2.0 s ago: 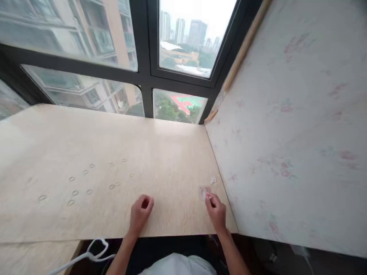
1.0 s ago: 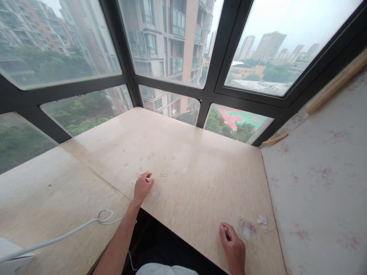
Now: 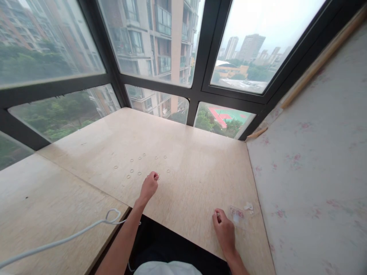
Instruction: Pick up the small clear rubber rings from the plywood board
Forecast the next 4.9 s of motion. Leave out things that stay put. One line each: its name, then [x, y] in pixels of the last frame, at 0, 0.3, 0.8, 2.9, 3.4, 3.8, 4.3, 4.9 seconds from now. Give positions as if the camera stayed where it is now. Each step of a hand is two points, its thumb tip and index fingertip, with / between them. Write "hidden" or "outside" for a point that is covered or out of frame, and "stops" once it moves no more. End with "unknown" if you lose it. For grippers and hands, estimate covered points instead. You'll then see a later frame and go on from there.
small clear rubber ring: [158, 177] [184, 186] [235, 210] hidden hidden hidden hidden hidden
small clear rubber ring: [139, 173] [139, 173] [139, 173] [139, 175] [145, 183] [169, 183] [204, 201] [239, 214]
left hand: [156, 177]/[158, 179] [184, 185]/[184, 187] [233, 211]/[235, 213] unknown
right hand: [215, 212]/[214, 211] [214, 216]/[210, 215] [214, 238]/[207, 235] [139, 179]/[141, 174] [144, 186]/[147, 183] [165, 187]/[166, 185] [203, 200]/[203, 204] [239, 217]/[237, 216]

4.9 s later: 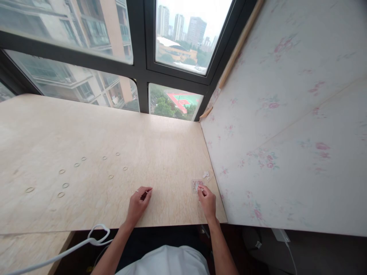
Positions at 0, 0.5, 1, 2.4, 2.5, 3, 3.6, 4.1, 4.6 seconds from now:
small clear rubber ring: [65, 185] [65, 185] [65, 185] [112, 172] [128, 171] [176, 174] [198, 186] hidden hidden
left hand: [151, 191]/[152, 191] [150, 191]/[152, 191] [109, 181]/[111, 180] [113, 170]/[111, 173] [127, 170]/[125, 171] [179, 175]/[175, 173] [197, 187]/[200, 189] [182, 183]/[184, 183] [156, 195]/[160, 194]
right hand: [199, 188]/[197, 188] [191, 195]/[189, 194] [179, 202]/[179, 202] [178, 201]/[177, 202] [178, 200]/[176, 202] [179, 199]/[175, 201] [181, 203]/[179, 209] [180, 200]/[176, 202] [176, 195]/[174, 198]

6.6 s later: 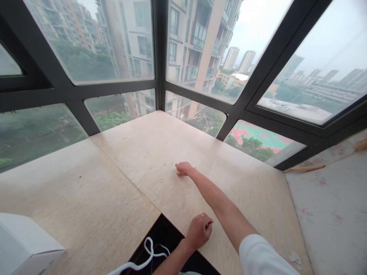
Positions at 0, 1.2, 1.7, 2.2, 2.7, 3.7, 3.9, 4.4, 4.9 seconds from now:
small clear rubber ring: [176, 167] [220, 202] [249, 236] [290, 268] hidden hidden hidden hidden hidden
left hand: [209, 224]/[214, 225] [210, 221]/[214, 224] [214, 221]/[215, 222] [214, 221]/[215, 221] [215, 221]/[215, 222] [172, 172]/[171, 169] [170, 164]/[172, 162] [172, 162]/[174, 164] [173, 164]/[174, 164]
right hand: [176, 172]/[176, 168] [222, 203]/[217, 204] [250, 236]/[247, 238] [287, 269]/[282, 268] [274, 271]/[267, 268] unknown

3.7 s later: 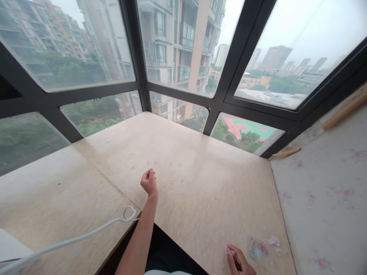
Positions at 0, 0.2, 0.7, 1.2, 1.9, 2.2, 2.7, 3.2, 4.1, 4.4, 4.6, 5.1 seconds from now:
small clear rubber ring: [155, 162] [155, 162] [156, 161] [156, 161] [201, 167] [219, 186] [253, 234] [259, 246] hidden hidden hidden hidden
left hand: [152, 171]/[152, 168] [152, 163]/[154, 161] [155, 161]/[157, 163] [156, 163]/[157, 162] [200, 168]/[201, 165] [218, 185]/[218, 183] [255, 234]/[253, 234] [258, 247]/[263, 250] [210, 207]/[212, 208] [206, 208]/[208, 209] [204, 209]/[206, 214] [204, 208]/[206, 213]

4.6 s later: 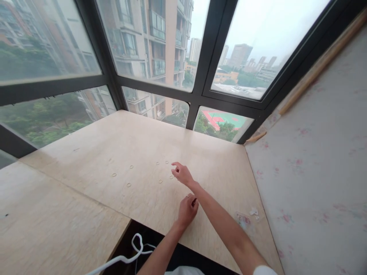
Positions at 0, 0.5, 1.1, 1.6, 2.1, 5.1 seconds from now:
small clear rubber ring: [167, 163] [166, 161] [176, 164] [196, 179] [248, 215] hidden
left hand: [196, 201]/[197, 205] [195, 200]/[198, 204] [196, 198]/[199, 198] [197, 201]/[200, 200] [199, 200]/[200, 200] [164, 158]/[164, 159]
right hand: [173, 170]/[172, 166] [165, 164]/[166, 161] [173, 166]/[173, 164] [197, 179]/[195, 179] [251, 216]/[248, 217] [220, 233]/[216, 236]

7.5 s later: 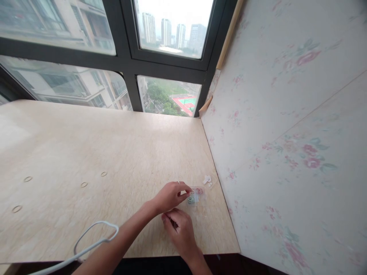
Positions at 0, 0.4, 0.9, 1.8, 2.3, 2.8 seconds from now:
small clear rubber ring: [104, 174] [104, 174] [104, 174] [107, 176] [112, 178] [119, 181]
left hand: [188, 195]/[191, 195] [152, 196]/[155, 196] [124, 208]/[131, 204] [122, 207]/[129, 203] [121, 205]/[127, 201] [120, 204]/[126, 201]
right hand: [166, 215]/[164, 225] [164, 220]/[159, 223] [145, 216]/[141, 215] [104, 178]/[105, 181] [115, 181]/[112, 182] [121, 185]/[113, 186]

